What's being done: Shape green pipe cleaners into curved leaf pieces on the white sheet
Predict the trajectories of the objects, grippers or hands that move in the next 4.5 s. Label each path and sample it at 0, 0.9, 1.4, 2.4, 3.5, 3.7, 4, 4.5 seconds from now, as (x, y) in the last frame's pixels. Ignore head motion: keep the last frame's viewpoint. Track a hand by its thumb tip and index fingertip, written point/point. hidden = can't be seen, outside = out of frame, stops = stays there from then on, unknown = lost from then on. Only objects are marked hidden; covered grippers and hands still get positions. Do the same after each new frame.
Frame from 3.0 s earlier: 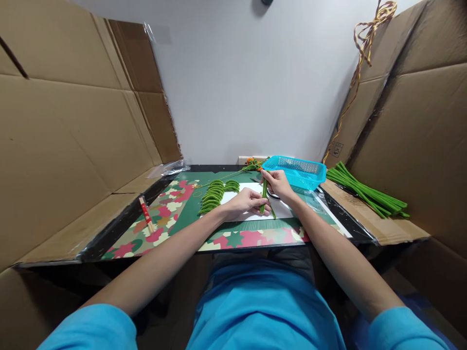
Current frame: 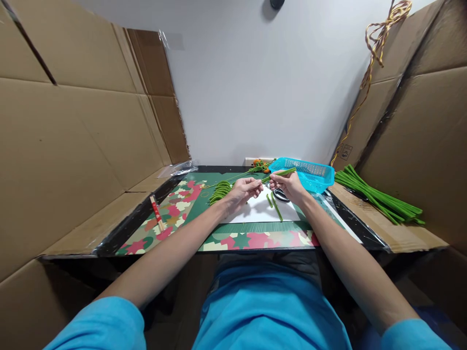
small bunch of green pipe cleaner pieces: (276, 176) (276, 178) (276, 179) (274, 181) (264, 181) (264, 181) (263, 181) (260, 179)
left hand: (264, 181)/(259, 187) (262, 179)/(258, 186) (265, 184)/(261, 190) (265, 188)/(256, 191) (252, 177)/(261, 179) (257, 179)/(262, 181) (259, 180)/(261, 184) (253, 179)/(255, 181)
right hand: (270, 176)/(272, 176) (269, 178)/(271, 179) (268, 179)/(270, 180) (268, 181)/(271, 182) (264, 180)/(266, 180) (264, 180)/(265, 182) (263, 180)/(264, 182) (265, 179)/(266, 178)

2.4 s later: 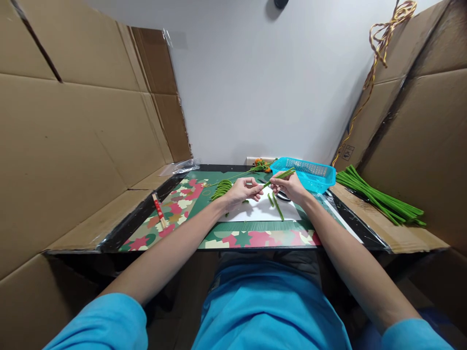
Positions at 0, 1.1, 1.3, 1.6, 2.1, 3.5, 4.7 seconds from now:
small bunch of green pipe cleaner pieces: (276, 180) (266, 180) (266, 180) (265, 180) (262, 178) (259, 182) (263, 181)
left hand: (267, 187)/(257, 190) (254, 175)/(263, 178) (258, 178)/(264, 180) (261, 179)/(262, 182) (255, 177)/(257, 180) (263, 182)/(257, 185) (266, 179)/(262, 183)
right hand: (269, 180)/(272, 181) (266, 179)/(267, 179) (266, 179)/(267, 181) (265, 179)/(266, 181) (266, 178)/(267, 177) (263, 183)/(263, 183) (265, 180)/(265, 181)

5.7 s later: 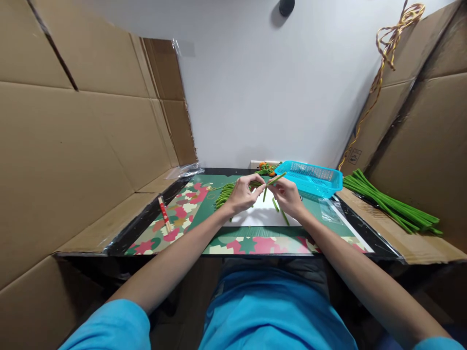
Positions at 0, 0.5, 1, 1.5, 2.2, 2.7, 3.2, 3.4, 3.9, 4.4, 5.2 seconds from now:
small bunch of green pipe cleaner pieces: (267, 185) (266, 185) (270, 184) (271, 184) (277, 176) (268, 185) (267, 184) (269, 185) (264, 185) (266, 184) (262, 181)
right hand: (268, 184)/(265, 187) (265, 185)/(270, 194) (269, 181)/(275, 189) (270, 181)/(274, 194) (278, 174)/(277, 176) (266, 193)/(268, 198) (264, 193)/(267, 198) (263, 193)/(270, 201) (269, 189)/(271, 188) (270, 183)/(272, 184) (271, 183)/(270, 181)

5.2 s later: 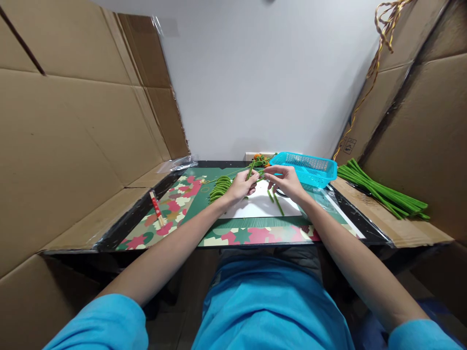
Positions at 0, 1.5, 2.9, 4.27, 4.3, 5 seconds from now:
right hand: (264, 175)/(263, 173) (261, 180)/(262, 183) (264, 175)/(263, 180) (260, 177)/(261, 180) (260, 176)/(261, 179) (259, 179)/(260, 174)

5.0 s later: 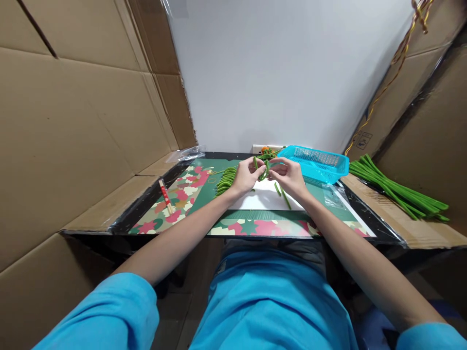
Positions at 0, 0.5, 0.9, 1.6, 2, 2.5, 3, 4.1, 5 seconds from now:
left hand: (270, 167)/(264, 168) (270, 166)/(264, 166) (271, 171)/(265, 172) (270, 177)/(267, 178) (272, 174)/(268, 178) (278, 178)/(270, 181) (275, 170)/(267, 173) (276, 177)/(269, 179) (272, 166)/(264, 170)
right hand: (267, 171)/(268, 165) (265, 171)/(269, 171) (267, 172)/(268, 172) (271, 171)/(269, 172) (272, 169)/(271, 171) (274, 171)/(276, 172) (272, 168)/(273, 168) (267, 170)/(269, 174) (267, 172)/(270, 155)

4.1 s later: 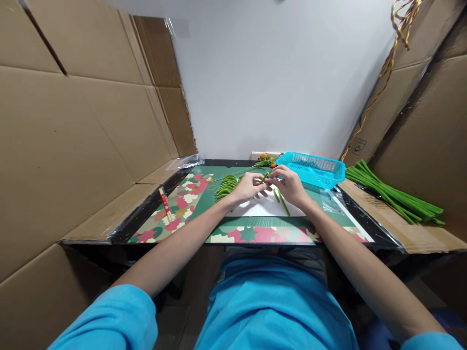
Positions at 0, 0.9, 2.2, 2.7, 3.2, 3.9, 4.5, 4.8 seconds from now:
small bunch of green pipe cleaner pieces: (265, 179) (264, 181) (271, 170) (269, 171) (268, 171) (270, 176) (270, 179) (271, 175)
left hand: (275, 184)/(269, 185) (271, 174)/(263, 177) (262, 166)/(257, 169) (257, 170)/(256, 171) (263, 171)/(259, 170) (269, 181)/(270, 182) (269, 176)/(266, 181) (269, 170)/(265, 176)
right hand: (267, 177)/(269, 181) (266, 179)/(269, 163) (276, 168)/(276, 171) (271, 174)/(270, 172) (272, 173)/(272, 173) (270, 180)/(270, 179) (272, 179)/(270, 182) (273, 174)/(270, 175)

